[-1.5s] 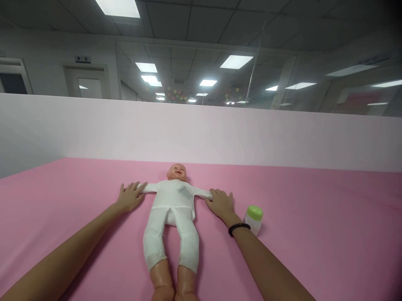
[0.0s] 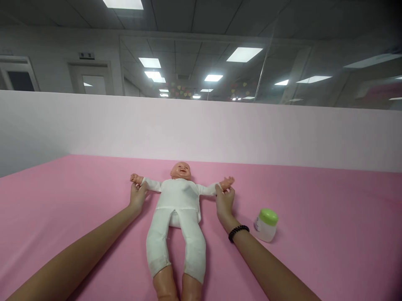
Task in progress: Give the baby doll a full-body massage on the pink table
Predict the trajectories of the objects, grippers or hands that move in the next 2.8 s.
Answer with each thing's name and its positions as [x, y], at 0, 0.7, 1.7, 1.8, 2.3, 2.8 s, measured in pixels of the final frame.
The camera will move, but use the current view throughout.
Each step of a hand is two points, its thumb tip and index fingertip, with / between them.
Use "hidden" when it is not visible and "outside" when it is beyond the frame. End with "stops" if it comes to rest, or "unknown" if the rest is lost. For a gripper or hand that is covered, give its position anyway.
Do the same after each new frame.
left hand: [147, 182]/[144, 180] [148, 183]/[144, 179] [163, 194]/[164, 184] [159, 189]/[157, 181] [161, 192]/[159, 184] [150, 182]/[146, 180]
right hand: [216, 186]/[224, 181] [212, 188]/[218, 181] [198, 196]/[194, 185] [203, 192]/[204, 182] [199, 196]/[197, 186] [214, 188]/[218, 186]

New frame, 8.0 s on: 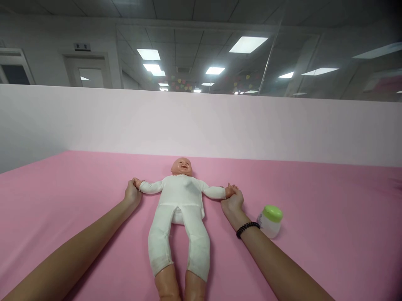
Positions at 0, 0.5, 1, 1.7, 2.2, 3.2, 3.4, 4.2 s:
left hand: [136, 180]/[136, 183] [151, 164]/[144, 162] [158, 167]/[156, 165] [158, 166]/[158, 167] [154, 174]/[154, 171] [160, 167]/[158, 168] [155, 182]/[156, 179] [156, 173]/[156, 175]
right hand: [231, 186]/[233, 189] [210, 167]/[217, 165] [210, 168]/[215, 163] [211, 168]/[211, 170] [213, 169]/[218, 169] [211, 171]/[211, 171] [216, 177]/[217, 176] [208, 180]/[207, 180]

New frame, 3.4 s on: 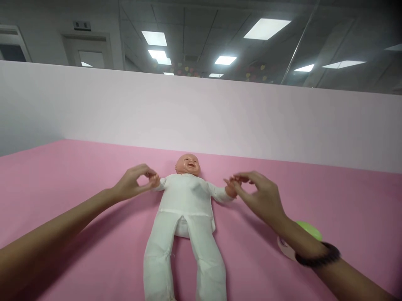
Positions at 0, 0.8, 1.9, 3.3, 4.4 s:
baby doll in white clothes: [185, 212] [184, 211] [183, 203] [189, 217] [194, 218]
left hand: [155, 182]/[157, 178] [157, 169]/[157, 172] [177, 281]/outside [136, 296]/[134, 288] [178, 220]/[164, 228]
right hand: [232, 181]/[232, 179] [216, 181]/[216, 180] [234, 192]/[251, 192] [234, 188]/[238, 181] [212, 194]/[211, 181]

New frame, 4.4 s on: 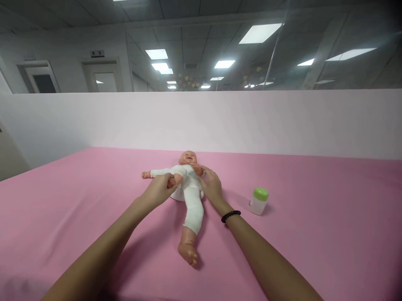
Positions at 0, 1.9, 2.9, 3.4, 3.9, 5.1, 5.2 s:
left hand: [176, 184]/[169, 188] [156, 207]/[147, 214] [173, 187]/[174, 190] [146, 246]/[153, 234] [151, 169]/[145, 176] [164, 161]/[160, 160] [181, 168]/[180, 161]
right hand: [201, 175]/[201, 167] [218, 172]/[225, 170] [198, 179]/[195, 173] [223, 179]/[233, 175] [174, 251]/[186, 223] [219, 231]/[198, 218] [209, 197]/[191, 192]

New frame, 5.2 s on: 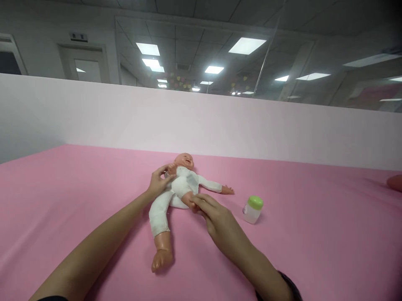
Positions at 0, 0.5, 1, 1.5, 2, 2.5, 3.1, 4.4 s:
left hand: [174, 174]/[173, 166] [155, 167]/[154, 164] [163, 172]/[159, 166] [170, 182]/[172, 175] [166, 177]/[165, 169] [155, 169]/[150, 165] [155, 170]/[150, 166] [165, 170]/[152, 159]
right hand: [208, 212]/[188, 205] [218, 260]/[202, 259] [210, 228]/[196, 225] [196, 207]/[186, 207] [205, 233]/[191, 233] [228, 259]/[220, 266] [225, 259]/[223, 266] [224, 212]/[221, 206]

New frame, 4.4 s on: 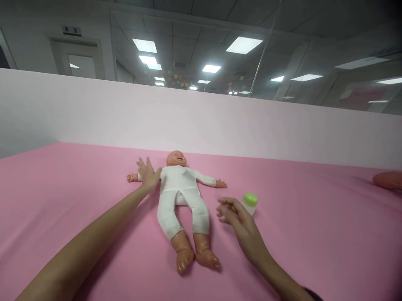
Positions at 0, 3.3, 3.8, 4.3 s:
left hand: [161, 168]/[148, 157] [218, 242]/[211, 223] [202, 232]/[192, 194] [188, 222]/[180, 181]
right hand: [220, 209]/[216, 202] [184, 159]/[189, 160] unknown

